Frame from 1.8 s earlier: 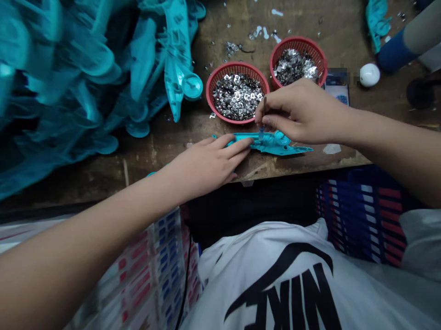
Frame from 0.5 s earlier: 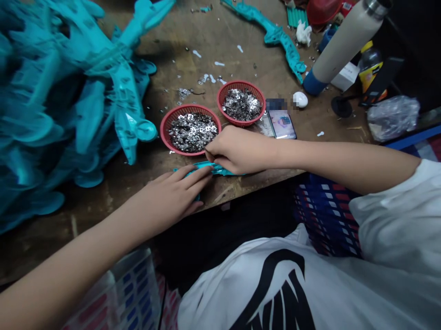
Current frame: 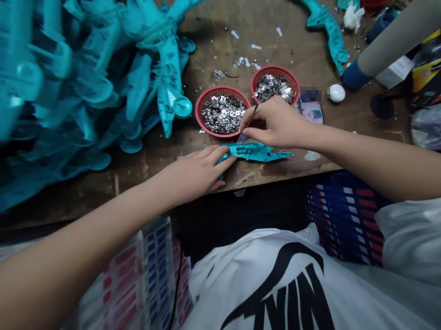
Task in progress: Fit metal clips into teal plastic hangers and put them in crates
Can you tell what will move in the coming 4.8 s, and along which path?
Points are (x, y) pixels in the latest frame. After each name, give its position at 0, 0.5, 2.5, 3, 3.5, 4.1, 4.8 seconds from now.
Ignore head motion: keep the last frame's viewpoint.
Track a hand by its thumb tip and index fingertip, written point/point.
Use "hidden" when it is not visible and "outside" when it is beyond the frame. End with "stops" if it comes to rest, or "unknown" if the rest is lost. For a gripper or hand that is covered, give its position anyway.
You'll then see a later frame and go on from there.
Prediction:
teal plastic hanger: (229, 152) (228, 153) outside (323, 16) (320, 6) outside (326, 8)
teal plastic hanger: (165, 32) (165, 32) (165, 32) (165, 32) (165, 32) (165, 32) (157, 37)
thin metal pick tool: (250, 119) (242, 127) (254, 136) stops
right hand: (246, 129)/(238, 132) (236, 136)/(230, 140) (340, 14)/(348, 12) (324, 45)/(345, 18) unknown

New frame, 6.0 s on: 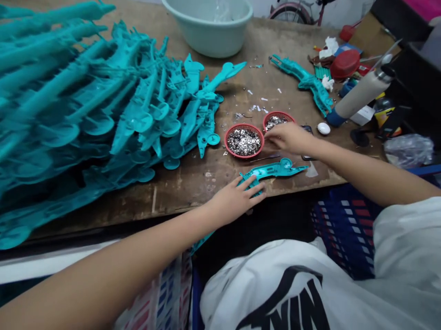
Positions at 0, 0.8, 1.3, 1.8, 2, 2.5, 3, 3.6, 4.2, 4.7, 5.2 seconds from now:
teal plastic hanger: (241, 183) (239, 175) (247, 172) stops
small metal clip: hidden (284, 128) (261, 167) hidden hidden hidden hidden hidden hidden hidden hidden
small metal clip: hidden hidden hidden hidden hidden hidden hidden (237, 147) (229, 140) (224, 136) (223, 136)
left hand: (243, 203)/(263, 198) (239, 192)/(253, 189) (276, 194)/(269, 164) (269, 201)/(275, 172) (257, 182)/(265, 161) (238, 167)/(243, 156) (233, 167)/(246, 157) (230, 156)/(238, 152) (227, 144)/(228, 140) (221, 138)/(221, 136) (221, 137)/(218, 135)
right hand: (268, 144)/(258, 143) (283, 128)/(282, 129) (262, 168)/(263, 171) (260, 175)/(261, 181) (261, 164)/(265, 167) (268, 165)/(266, 171) (268, 168)/(271, 171) (266, 162)/(264, 165) (265, 168)/(263, 173) stops

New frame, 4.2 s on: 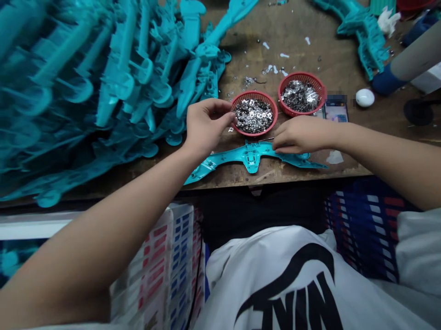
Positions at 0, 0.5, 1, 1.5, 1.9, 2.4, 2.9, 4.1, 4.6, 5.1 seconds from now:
small metal clip: (234, 111) (228, 106) (227, 105) (234, 110) (235, 113) (261, 140) (255, 131) hidden hidden hidden
left hand: (233, 116)/(233, 112) (225, 108)/(223, 105) (225, 108)/(220, 105) (234, 115)/(231, 111) (236, 117)/(234, 114) (269, 145)/(260, 140) (260, 135)/(254, 130) (260, 177)/(266, 162) (258, 177)/(264, 164) (258, 171)/(265, 157)
right hand: (276, 149)/(274, 154) (274, 150)/(274, 155) (274, 149)/(274, 155) (275, 153)/(277, 159) (274, 150)/(273, 157) (262, 138)/(257, 142) (270, 130)/(266, 134) (277, 136)/(270, 142) (273, 147)/(269, 151) (287, 133)/(281, 134)

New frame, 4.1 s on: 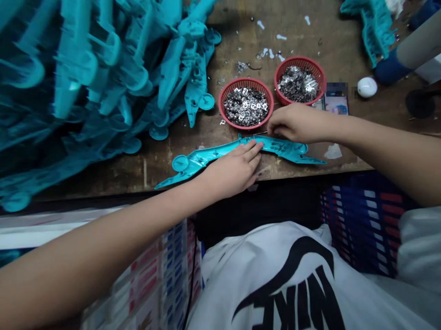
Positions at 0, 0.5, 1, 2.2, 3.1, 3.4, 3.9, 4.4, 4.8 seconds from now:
teal plastic hanger: (247, 147) (248, 147) (244, 151) (247, 152) (248, 151) (250, 151) (241, 154) outside outside
thin metal pick tool: hidden hidden (271, 131) hidden (270, 126) (269, 130) (264, 130) (281, 116) (281, 116)
left hand: (255, 173)/(262, 157) (253, 173)/(260, 159) (253, 168)/(260, 152) (249, 165)/(260, 145) (250, 164)/(261, 145) (251, 164)/(262, 145) (230, 174)/(250, 151) (248, 163)/(281, 158) (245, 164)/(254, 156)
right hand: (273, 129)/(266, 136) (269, 142)/(264, 146) (284, 126)/(277, 127) (275, 148)/(274, 152) (269, 138)/(260, 139) (272, 141)/(264, 140) (268, 142)/(265, 131) (360, 15)/outside (377, 7)/(384, 0)

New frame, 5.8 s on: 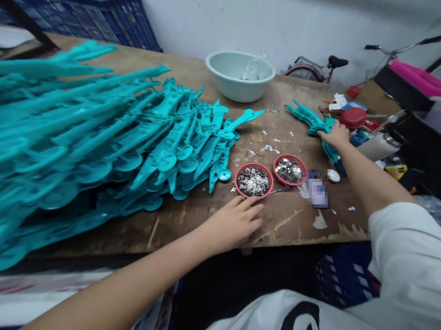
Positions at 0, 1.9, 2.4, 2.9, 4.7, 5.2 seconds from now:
teal plastic hanger: hidden outside outside hidden (213, 171) (240, 184)

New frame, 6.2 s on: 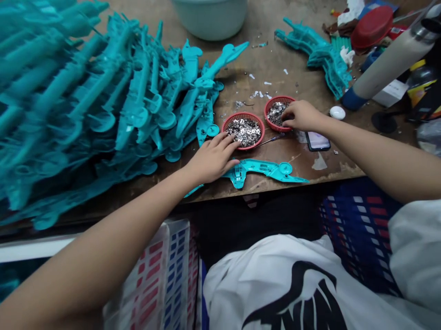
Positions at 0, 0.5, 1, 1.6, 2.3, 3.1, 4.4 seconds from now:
small metal clip: hidden hidden (239, 140) (246, 154) hidden hidden hidden
left hand: (236, 159)/(239, 144) (233, 153)/(238, 145) (237, 149)/(241, 143) (238, 157)/(245, 158) (237, 170)/(241, 175) (239, 170)/(243, 175) (234, 168)/(239, 173)
right hand: (282, 123)/(278, 120) (284, 119)/(281, 121) (284, 120)/(281, 123) (285, 113)/(281, 114) (287, 123)/(278, 122) (286, 122)/(279, 120) (264, 159)/(257, 164)

